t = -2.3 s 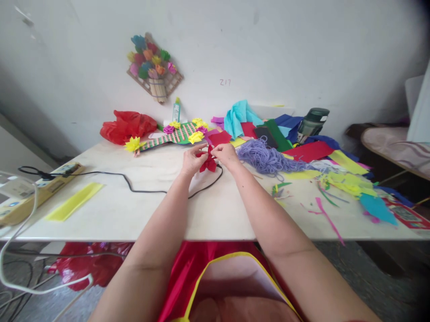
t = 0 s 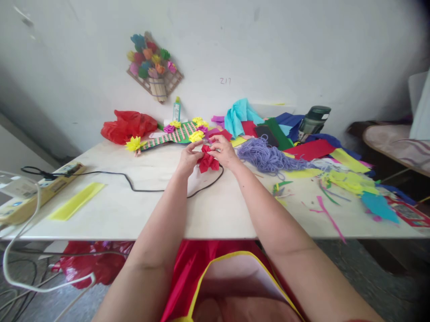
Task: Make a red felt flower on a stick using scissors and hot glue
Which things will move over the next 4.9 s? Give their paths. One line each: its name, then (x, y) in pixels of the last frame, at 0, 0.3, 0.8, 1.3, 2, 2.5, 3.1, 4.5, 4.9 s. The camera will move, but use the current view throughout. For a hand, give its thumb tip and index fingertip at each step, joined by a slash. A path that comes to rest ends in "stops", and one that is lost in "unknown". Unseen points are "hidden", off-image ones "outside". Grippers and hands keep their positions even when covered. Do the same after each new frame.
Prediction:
left hand: (204, 155)/(205, 142) (205, 153)/(201, 144) (205, 156)/(206, 145) (205, 157)/(208, 146) (204, 158)/(204, 149) (206, 156)/(204, 155) stops

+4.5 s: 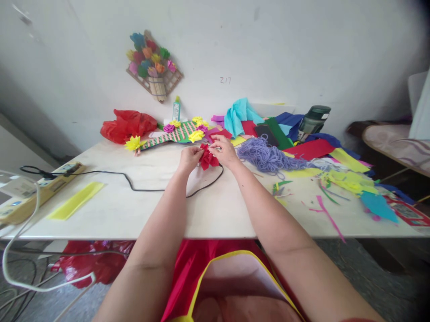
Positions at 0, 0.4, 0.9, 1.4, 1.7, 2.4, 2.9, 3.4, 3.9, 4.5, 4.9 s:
right hand: (208, 148)/(209, 151) (208, 151)/(210, 153) (208, 153)/(210, 155) (210, 153)/(209, 156) (210, 153)/(209, 156) (210, 153)/(208, 156) (224, 147)/(221, 149) (225, 164)/(231, 157) (222, 163)/(228, 158) (230, 172)/(228, 171) (231, 161)/(229, 159)

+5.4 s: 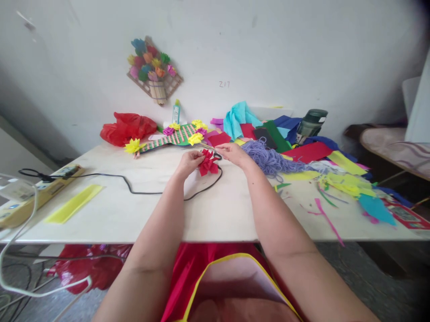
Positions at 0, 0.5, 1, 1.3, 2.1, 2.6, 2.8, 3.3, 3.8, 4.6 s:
right hand: (215, 150)/(212, 150) (211, 154)/(206, 154) (211, 155)/(206, 154) (211, 156)/(206, 154) (210, 156)/(204, 153) (210, 157)/(203, 154) (211, 156)/(203, 153) (213, 156)/(203, 153) (209, 154)/(204, 151) (209, 154)/(206, 158)

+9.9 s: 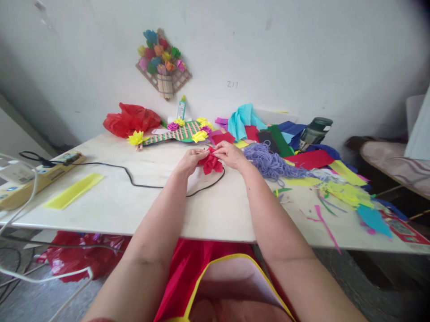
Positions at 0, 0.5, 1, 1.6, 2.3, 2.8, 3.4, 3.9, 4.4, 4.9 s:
right hand: (214, 154)/(210, 156) (215, 154)/(212, 157) (214, 153)/(212, 156) (221, 150)/(215, 154) (215, 149)/(215, 149) (217, 147)/(219, 153) (217, 149)/(214, 149) (216, 152)/(212, 151) stops

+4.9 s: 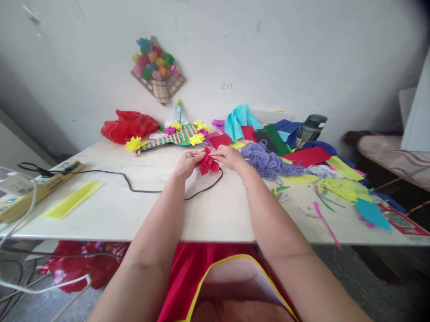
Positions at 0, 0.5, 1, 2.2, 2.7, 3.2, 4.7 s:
left hand: (208, 155)/(205, 158) (209, 158)/(207, 156) (208, 159)/(205, 151) (211, 153)/(206, 158) (205, 153)/(205, 150) stops
right hand: (213, 157)/(207, 156) (213, 155)/(208, 155) (213, 155)/(208, 154) (215, 157)/(209, 155) (214, 155)/(208, 153) (214, 154)/(208, 152) (212, 153)/(211, 148)

